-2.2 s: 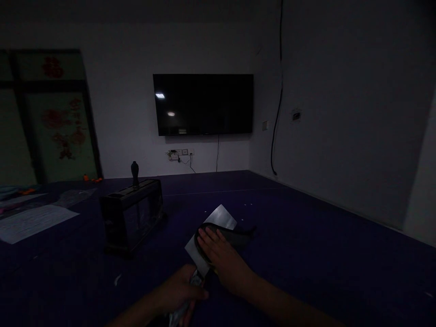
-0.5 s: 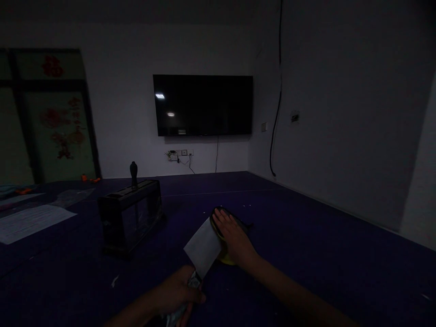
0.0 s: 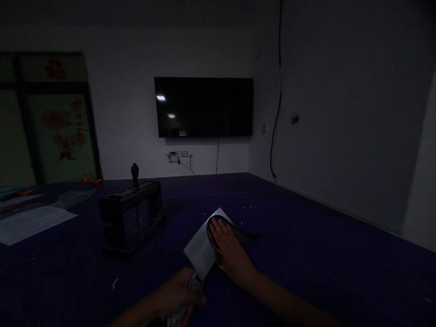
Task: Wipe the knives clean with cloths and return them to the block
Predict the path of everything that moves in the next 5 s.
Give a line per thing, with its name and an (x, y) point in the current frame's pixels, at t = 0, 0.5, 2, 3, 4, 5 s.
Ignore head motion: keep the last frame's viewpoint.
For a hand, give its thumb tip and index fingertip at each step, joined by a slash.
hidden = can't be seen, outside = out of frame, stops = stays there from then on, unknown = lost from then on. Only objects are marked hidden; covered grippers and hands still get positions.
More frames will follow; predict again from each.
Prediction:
steel cleaver: (201, 259) (201, 259) (200, 257) (197, 243) (194, 246) (194, 249)
gray and yellow cloth: (226, 242) (226, 242) (231, 240) (226, 250) (225, 250) (222, 252)
left hand: (204, 303)/(200, 296) (205, 303)/(200, 296) (206, 299)/(199, 292) (197, 261)/(189, 260) (199, 268)/(190, 268) (199, 272)/(195, 266)
right hand: (225, 252)/(209, 226) (226, 252)/(209, 227) (233, 245)/(218, 218) (228, 248)/(217, 233) (222, 263)/(206, 250) (220, 270)/(203, 259)

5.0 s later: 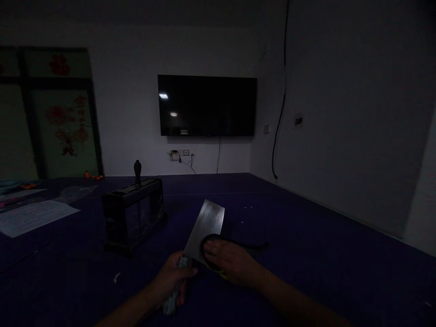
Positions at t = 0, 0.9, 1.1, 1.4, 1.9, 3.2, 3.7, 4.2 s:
gray and yellow cloth: (223, 251) (222, 252) (222, 251) (221, 251) (223, 249) (229, 242) (227, 247) (232, 242)
left hand: (200, 269)/(195, 264) (195, 264)/(190, 261) (195, 264)/(189, 261) (194, 265)/(189, 262) (195, 263)/(191, 261) (196, 273)/(193, 265) (196, 272)/(193, 264) (197, 277)/(193, 268)
right hand: (220, 268)/(204, 257) (223, 258)/(207, 246) (223, 258)/(207, 244) (218, 259)/(205, 244) (213, 263)/(201, 255) (231, 245)/(216, 233) (222, 256)/(209, 246) (235, 244)/(220, 228)

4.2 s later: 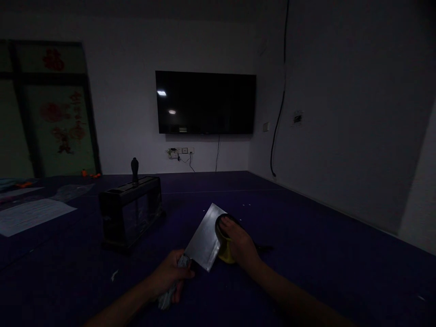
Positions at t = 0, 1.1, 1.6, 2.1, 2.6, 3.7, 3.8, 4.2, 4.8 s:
gray and yellow cloth: (230, 239) (227, 243) (230, 239) (231, 239) (225, 244) (220, 250) (220, 251) (221, 247) (223, 245)
right hand: (234, 241)/(218, 226) (230, 244)/(215, 231) (232, 241)/(218, 221) (234, 240)/(220, 220) (220, 255)/(206, 244) (219, 274)/(197, 258) (219, 276)/(197, 261) (219, 269)/(199, 252) (215, 251)/(208, 230)

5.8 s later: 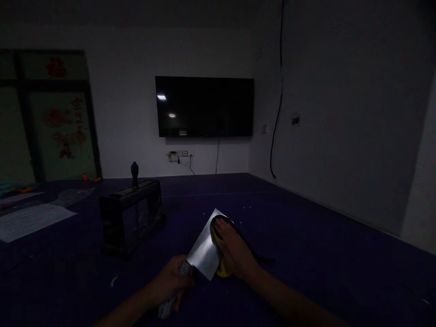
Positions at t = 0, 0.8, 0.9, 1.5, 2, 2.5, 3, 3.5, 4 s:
steel cleaver: (201, 257) (199, 258) (199, 258) (204, 240) (206, 239) (203, 240) (197, 262) (198, 260) (202, 261)
gray and yellow cloth: (225, 246) (222, 248) (223, 247) (219, 257) (220, 255) (221, 257) (220, 252) (221, 251) (225, 249)
right hand: (221, 243)/(213, 225) (213, 258)/(204, 237) (212, 263)/(201, 243) (203, 286)/(188, 264) (201, 283)/(188, 263) (205, 287)/(192, 266) (206, 266)/(196, 246) (207, 262)/(199, 241) (215, 243)/(212, 224)

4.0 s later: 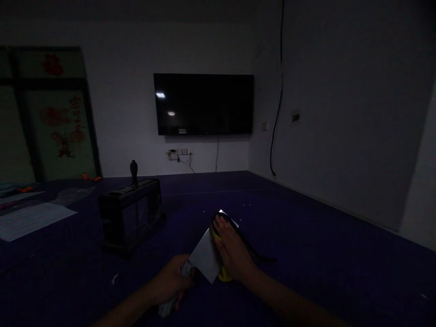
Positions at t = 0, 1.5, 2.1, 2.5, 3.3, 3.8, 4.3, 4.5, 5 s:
steel cleaver: (202, 259) (194, 249) (188, 242) (187, 242) (188, 244) (187, 241) (188, 245) (189, 245) (192, 245)
gray and yellow cloth: (225, 246) (225, 248) (220, 250) (218, 251) (219, 248) (216, 250) (217, 247) (218, 246) (218, 250)
left hand: (193, 288)/(194, 275) (192, 278)/(190, 269) (189, 265)/(186, 261) (191, 264)/(189, 260) (190, 268)/(187, 263) (196, 270)/(194, 263) (193, 271)/(190, 265) stops
right hand: (215, 241)/(212, 222) (215, 256)/(206, 237) (208, 272)/(197, 252) (201, 281)/(190, 258) (207, 267)/(195, 246) (199, 278)/(187, 252) (204, 272)/(191, 247) (205, 266)/(196, 241) (211, 256)/(205, 234)

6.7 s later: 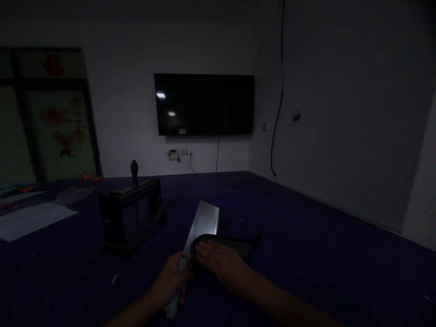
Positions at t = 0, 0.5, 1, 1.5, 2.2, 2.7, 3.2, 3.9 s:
steel cleaver: (191, 245) (199, 233) (196, 251) (197, 253) (201, 255) (200, 255) (203, 260) (205, 261)
gray and yellow cloth: (220, 249) (218, 250) (218, 246) (219, 247) (223, 244) (226, 244) (225, 245) (229, 242)
left hand: (195, 273)/(192, 265) (196, 276)/(195, 267) (195, 278)/(193, 269) (196, 280)/(195, 270) (196, 283)/(196, 272) (198, 283)/(196, 272) (199, 290)/(197, 279) (196, 292)/(198, 278)
right hand: (211, 269)/(193, 259) (210, 273)/(187, 254) (218, 254)/(201, 236) (218, 253)/(201, 236) (221, 245)/(207, 227) (227, 244)/(212, 225) (221, 245)/(206, 227) (227, 240)/(213, 222)

